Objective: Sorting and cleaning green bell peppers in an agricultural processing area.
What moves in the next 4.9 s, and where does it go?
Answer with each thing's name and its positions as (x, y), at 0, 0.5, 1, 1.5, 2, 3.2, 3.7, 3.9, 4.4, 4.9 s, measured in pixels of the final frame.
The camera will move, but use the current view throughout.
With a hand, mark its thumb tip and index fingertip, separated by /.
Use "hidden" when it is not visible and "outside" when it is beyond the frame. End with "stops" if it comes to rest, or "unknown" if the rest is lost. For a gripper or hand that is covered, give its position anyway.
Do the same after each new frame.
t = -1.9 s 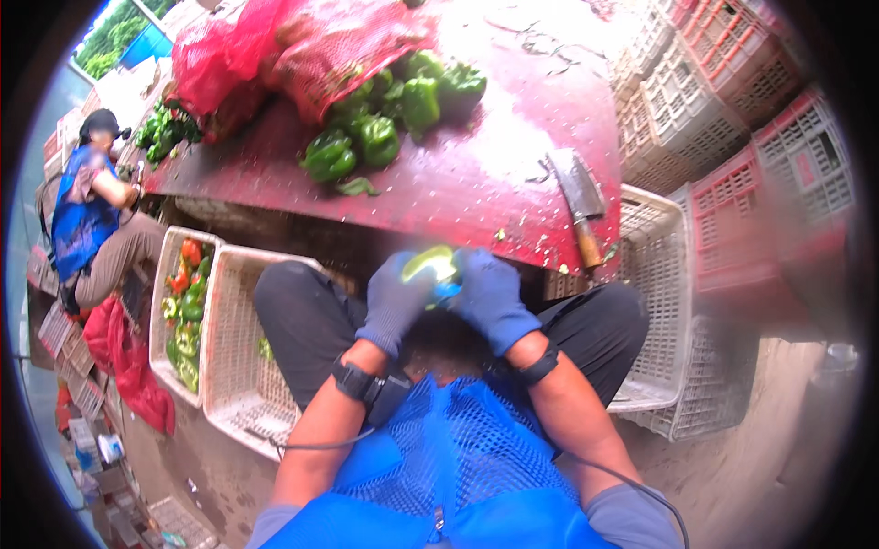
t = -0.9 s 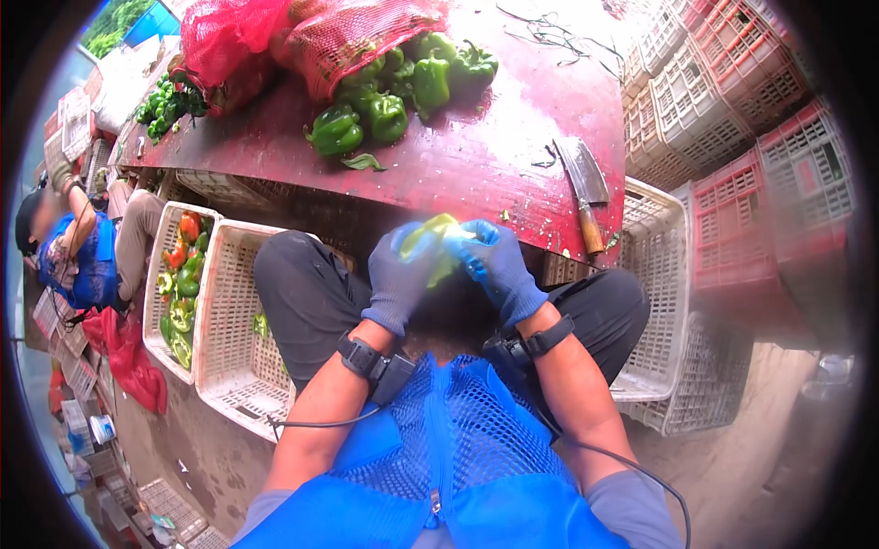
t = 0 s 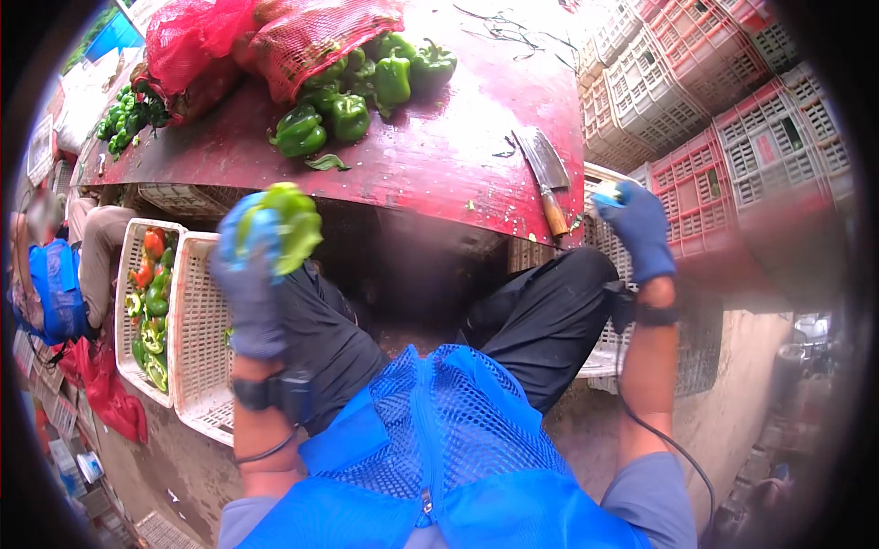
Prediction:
green bell pepper: (286, 226) (236, 327) hidden hidden hidden hidden hidden hidden hidden hidden
green bell pepper: (298, 132) (298, 132) (305, 138) (331, 155) (414, 204) (430, 198) (425, 199) (428, 198) (424, 217) (416, 224)
left hand: (269, 220)/(262, 200) (212, 312)/(199, 311) (314, 121)/(273, 119) (350, 167)/(309, 147) (421, 228)/(395, 173) (413, 209)/(430, 210) (407, 181)/(422, 202) (407, 189)/(418, 200) (421, 221)/(439, 218) (406, 213)/(434, 206)
right hand: (599, 199)/(613, 196) (616, 204)/(628, 199) (462, 203)/(473, 189) (458, 203)/(471, 187) (429, 184)/(445, 166) (434, 188)/(438, 150) (420, 192)/(429, 150) (427, 199)/(451, 165) (414, 231)/(415, 187) (404, 226)/(409, 193)

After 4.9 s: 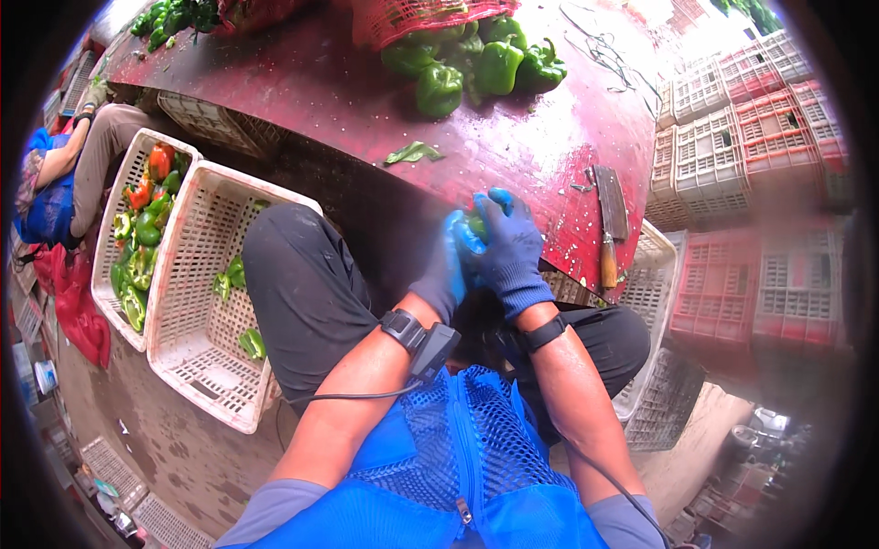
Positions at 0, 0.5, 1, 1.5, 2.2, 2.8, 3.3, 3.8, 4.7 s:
green bell pepper: (475, 229) (474, 225) (476, 217) (492, 204) (485, 218) (494, 233) (509, 234) (515, 227) (479, 194)
left hand: (470, 216)/(500, 216) (471, 215)/(505, 209) (458, 207)/(493, 201) (478, 198)/(498, 196) (477, 197)/(499, 201) (495, 229)/(500, 222) (501, 239)/(505, 220) (501, 223)/(510, 204) (490, 185)/(503, 166)
right hand: (465, 230)/(482, 196) (460, 221)/(477, 199) (461, 215)/(479, 197) (476, 200)/(492, 185) (480, 190)/(497, 180) (489, 187)/(499, 178) (529, 181)/(528, 176) (569, 165)/(542, 170) (524, 175)/(532, 165)

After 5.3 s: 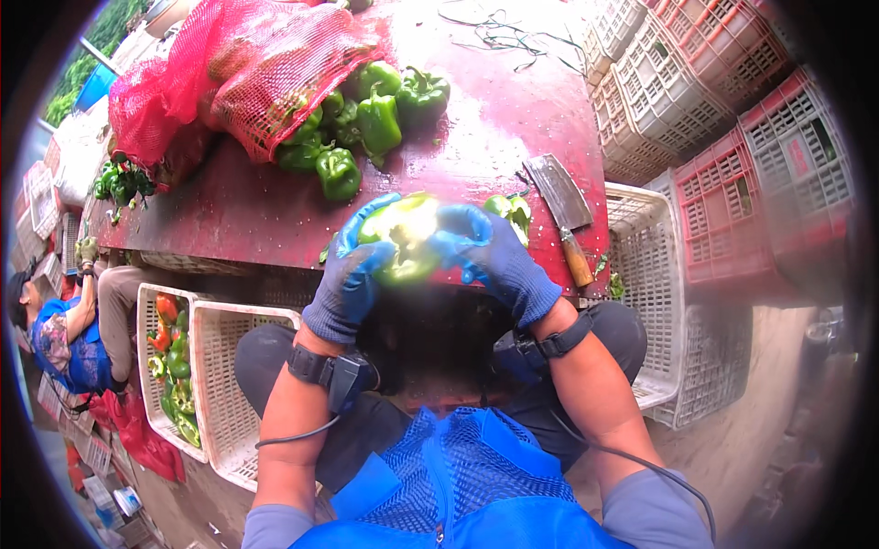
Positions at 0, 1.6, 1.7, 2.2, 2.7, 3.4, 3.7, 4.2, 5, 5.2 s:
green bell pepper: (404, 239) (403, 242) (381, 238) (375, 233) (388, 247) (414, 253) (430, 255) (433, 255) (462, 244) (465, 247)
left hand: (394, 246)/(401, 202) (400, 241)/(383, 217) (385, 228)/(374, 209) (365, 218)/(371, 203) (378, 230)/(385, 220) (409, 237)/(414, 230) (426, 246)/(429, 234) (430, 247)/(432, 237) (462, 246)/(425, 225) (470, 249)/(424, 215)
right hand: (429, 242)/(436, 221) (438, 258)/(461, 246) (470, 232)/(490, 226) (708, 208)/(668, 173) (475, 215)/(488, 193) (487, 229)/(499, 193) (474, 232)/(476, 196) (489, 213)/(514, 192) (480, 234)/(500, 224) (480, 237)/(499, 228)

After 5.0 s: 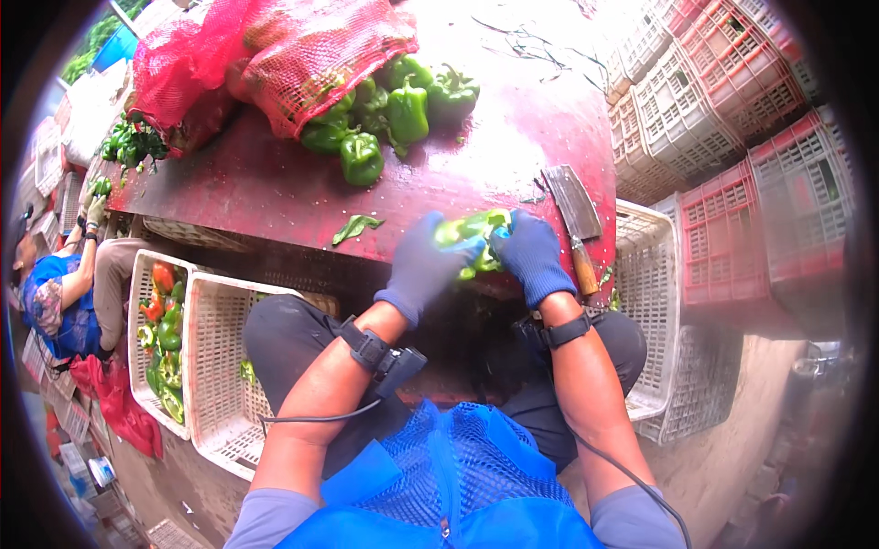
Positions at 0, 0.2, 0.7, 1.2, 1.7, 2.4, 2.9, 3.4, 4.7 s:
green bell pepper: (475, 242) (477, 245) (481, 243) (485, 241) (441, 252) (253, 365) hidden hidden hidden
green bell pepper: (361, 159) (361, 159) (361, 159) (361, 159) (361, 159) (361, 159) (359, 158) (361, 157) (386, 201)
left hand: (476, 243)/(441, 219) (484, 247)/(440, 210) (484, 255)/(453, 211) (487, 251)/(459, 208) (433, 237)/(416, 214) (217, 338)/(196, 330) (347, 164)/(320, 149) (374, 154)/(353, 144) (391, 208)/(376, 191)
right hand: (493, 234)/(512, 227) (493, 237)/(511, 230) (491, 241)/(503, 235) (497, 243)/(506, 237) (465, 246)/(474, 245) (471, 238)/(462, 228) (449, 267)/(448, 252) (432, 292)/(437, 262) unknown

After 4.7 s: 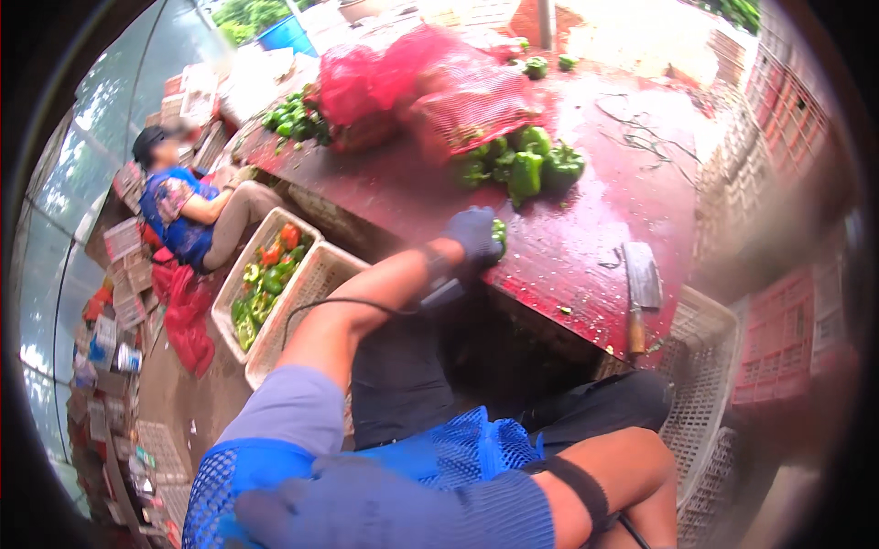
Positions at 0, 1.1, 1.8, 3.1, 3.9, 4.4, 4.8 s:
green bell pepper: (494, 239) (483, 238) (508, 272) (521, 295) (507, 299) (517, 299) (529, 290)
left hand: (496, 241)/(489, 227) (487, 251)/(478, 223) (505, 265)/(502, 268) (517, 283)/(536, 291) (508, 275)/(529, 280) (514, 279)/(535, 280) (516, 279)/(535, 291)
right hand: outside (490, 475)/(461, 439) (520, 267)/(528, 272) (511, 293)/(527, 269) (504, 278)/(518, 272) (517, 289)/(528, 272) (525, 289)/(529, 257)

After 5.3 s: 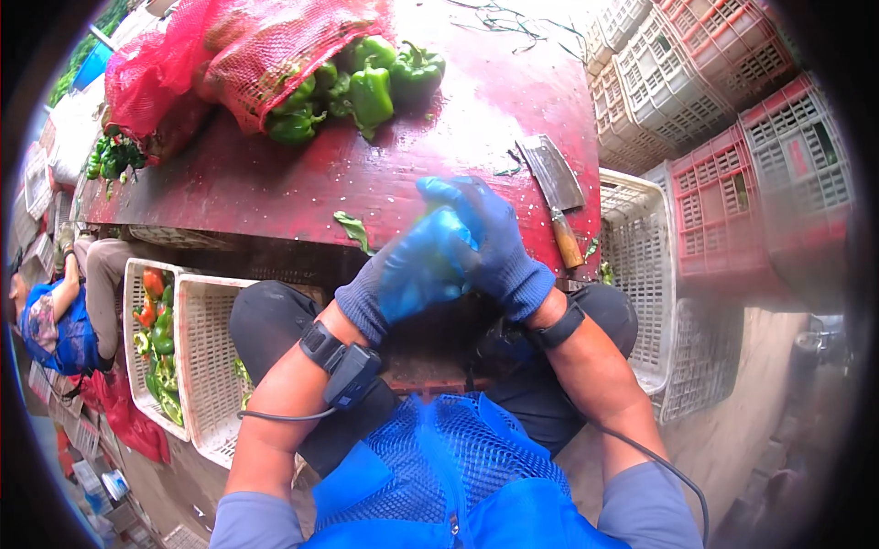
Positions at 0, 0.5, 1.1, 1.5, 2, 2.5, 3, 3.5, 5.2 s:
green bell pepper: (442, 228) (434, 229) (439, 228) (442, 229) (443, 229) (444, 237) (436, 248) (439, 253) (484, 189)
left hand: (426, 222)/(454, 224) (433, 231)/(453, 220) (442, 234)/(456, 217) (445, 233)/(459, 216) (440, 227)/(458, 219) (432, 223)/(463, 235) (445, 243)/(460, 247) (442, 245)/(459, 244) (187, 285)/(172, 268)
right hand: (438, 237)/(430, 184) (440, 220)/(429, 187) (438, 218)/(435, 184) (443, 214)/(435, 186) (444, 209)/(437, 186) (444, 226)/(439, 191) (436, 232)/(427, 201) (438, 214)/(430, 199) (502, 152)/(488, 147)

